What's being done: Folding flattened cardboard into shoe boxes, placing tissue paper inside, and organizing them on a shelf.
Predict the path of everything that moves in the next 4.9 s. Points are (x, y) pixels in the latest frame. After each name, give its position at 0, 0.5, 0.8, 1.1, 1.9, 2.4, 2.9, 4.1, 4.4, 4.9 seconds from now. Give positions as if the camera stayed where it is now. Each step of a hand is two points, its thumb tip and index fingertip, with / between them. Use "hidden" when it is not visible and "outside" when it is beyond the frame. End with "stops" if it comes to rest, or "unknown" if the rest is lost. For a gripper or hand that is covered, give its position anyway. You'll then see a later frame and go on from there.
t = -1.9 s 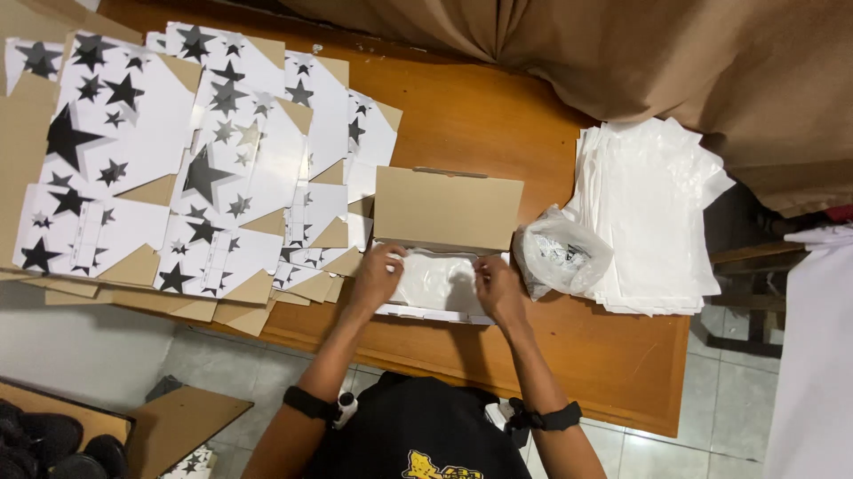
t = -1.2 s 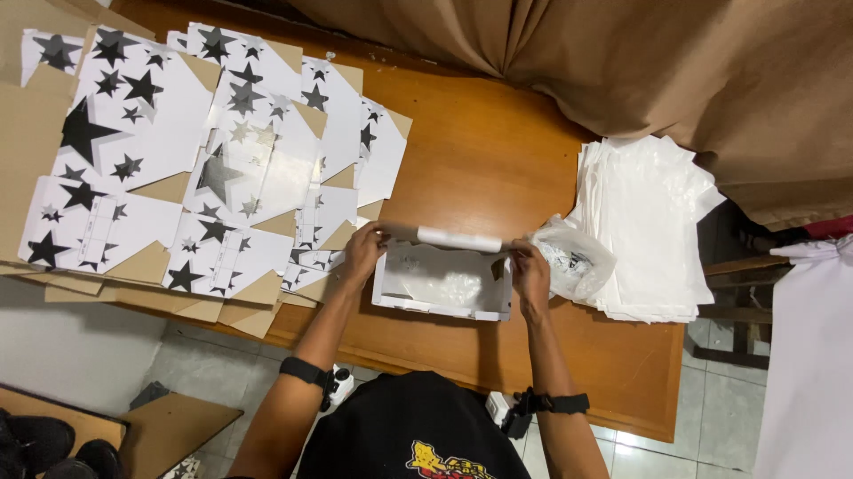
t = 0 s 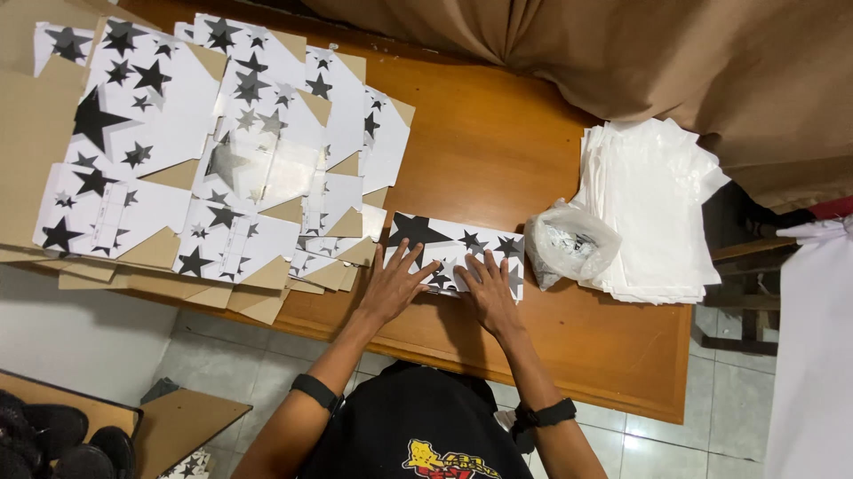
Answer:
star-patterned shoe box: (453, 258) (455, 258) (457, 256) (455, 258) (457, 259) (459, 256) (458, 258) (458, 262) (463, 265) (478, 244)
left hand: (428, 290)/(438, 265) (427, 291)/(437, 265) (429, 288)/(440, 264) (428, 286)/(440, 263) (427, 290)/(436, 267) (426, 289)/(439, 273) (415, 293)/(437, 274) (410, 289)/(433, 279) (412, 261)/(428, 245) (461, 320)/(440, 267)
right hand: (463, 292)/(459, 268) (458, 297)/(459, 269) (467, 297)/(461, 271) (473, 290)/(464, 268) (462, 305)/(460, 283) (461, 299)/(455, 285) (460, 305)/(457, 277) (457, 301)/(456, 281) (464, 298)/(465, 281) (492, 320)/(514, 282)

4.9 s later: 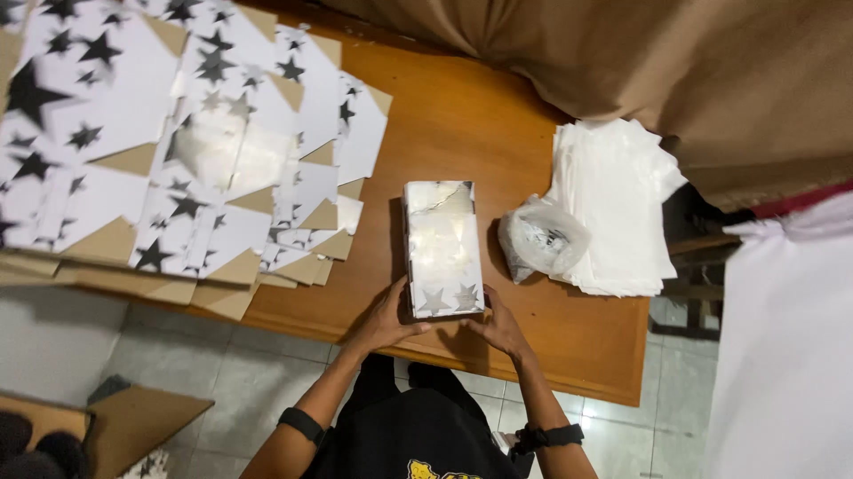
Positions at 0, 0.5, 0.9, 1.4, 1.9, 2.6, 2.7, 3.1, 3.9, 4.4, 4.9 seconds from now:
star-patterned shoe box: (443, 250) (422, 267) (260, 421) outside hidden hidden hidden hidden hidden hidden hidden
left hand: (429, 325)/(407, 274) (398, 341)/(373, 292) outside unknown
right hand: (460, 324)/(479, 286) (459, 332)/(472, 298) outside/(373, 434) outside unknown

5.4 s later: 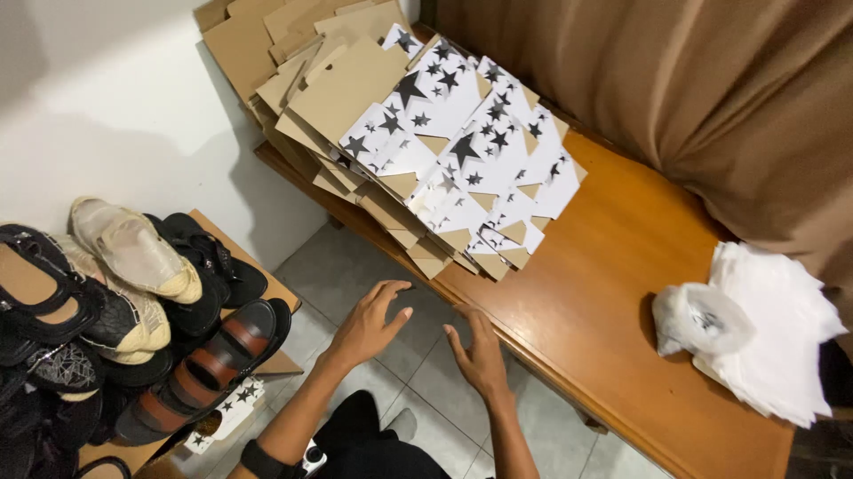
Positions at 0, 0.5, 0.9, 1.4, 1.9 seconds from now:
flat star-patterned cardboard box blank: (397, 120) (397, 120) (397, 120) (414, 92) (462, 55)
left hand: (409, 311)/(406, 284) (415, 207)/(410, 196) (400, 160)/(384, 155) (404, 131)/(389, 130) (466, 96)/(465, 86)
right hand: (446, 326)/(456, 306) (450, 211)/(454, 198) (432, 160)/(438, 139) (417, 162)/(439, 110) (503, 96)/(510, 69)

